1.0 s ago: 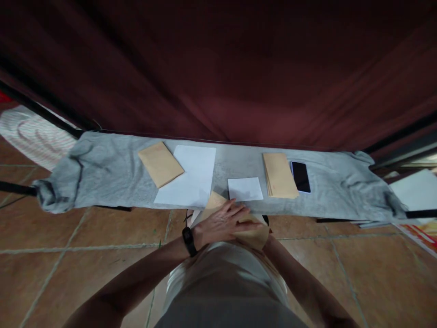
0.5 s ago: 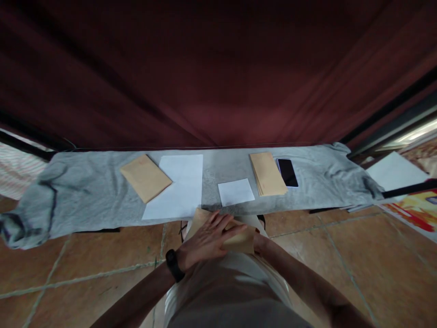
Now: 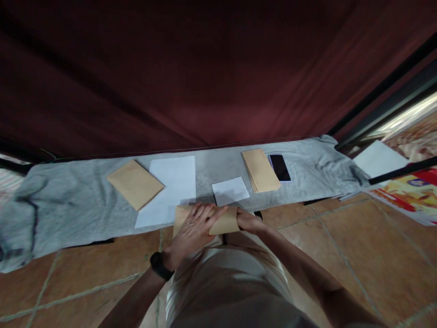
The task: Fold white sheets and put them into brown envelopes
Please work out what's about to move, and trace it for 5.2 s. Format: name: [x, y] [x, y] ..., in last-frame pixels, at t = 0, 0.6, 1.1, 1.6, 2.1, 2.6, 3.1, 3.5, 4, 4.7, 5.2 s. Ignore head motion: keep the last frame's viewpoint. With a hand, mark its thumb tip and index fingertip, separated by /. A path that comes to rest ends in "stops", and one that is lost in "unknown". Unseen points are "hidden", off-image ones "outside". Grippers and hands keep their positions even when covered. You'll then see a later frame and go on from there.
brown envelope: [206, 220] [181, 207] [177, 206] [178, 207] [181, 206] [181, 203] [188, 202] [195, 200] [202, 200] stops
folded white sheet: [231, 191] [231, 191] [228, 191] [231, 188] [227, 196] [227, 196] [220, 197] [213, 196] stops
left hand: [211, 230]/[225, 208] [191, 213]/[191, 188] [186, 213]/[185, 189] [188, 215]/[187, 190] [193, 214]/[192, 189] [192, 212]/[192, 188] [198, 212]/[199, 188] [203, 211]/[202, 186] [210, 212]/[208, 186] [210, 211]/[211, 186] [209, 209]/[215, 184]
right hand: [224, 213]/[221, 211] [237, 191]/[242, 182] [237, 191]/[245, 181] [244, 186]/[243, 187] [244, 191]/[239, 191] [244, 190]/[234, 189] [229, 192]/[228, 200] [222, 192]/[220, 195] [220, 192]/[219, 200] [225, 192]/[226, 195] [226, 195]/[227, 200]

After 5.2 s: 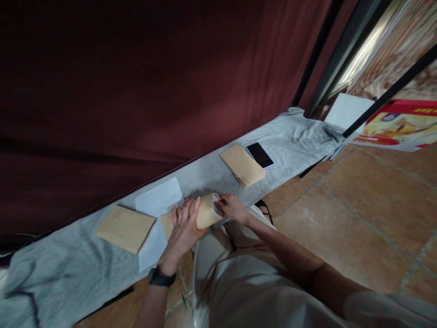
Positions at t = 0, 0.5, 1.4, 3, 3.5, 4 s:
brown envelope: [192, 216] [194, 199] [204, 187] stops
left hand: [204, 224]/[199, 199] [202, 221]/[180, 208] [212, 209]/[208, 205] [216, 203]/[213, 205] [216, 204]/[214, 206] [214, 208]/[211, 209]
right hand: [216, 203]/[219, 208] [219, 195]/[220, 201] [216, 204]/[217, 203] [222, 202]/[222, 194] [227, 201]/[224, 187] [223, 206]/[216, 198]

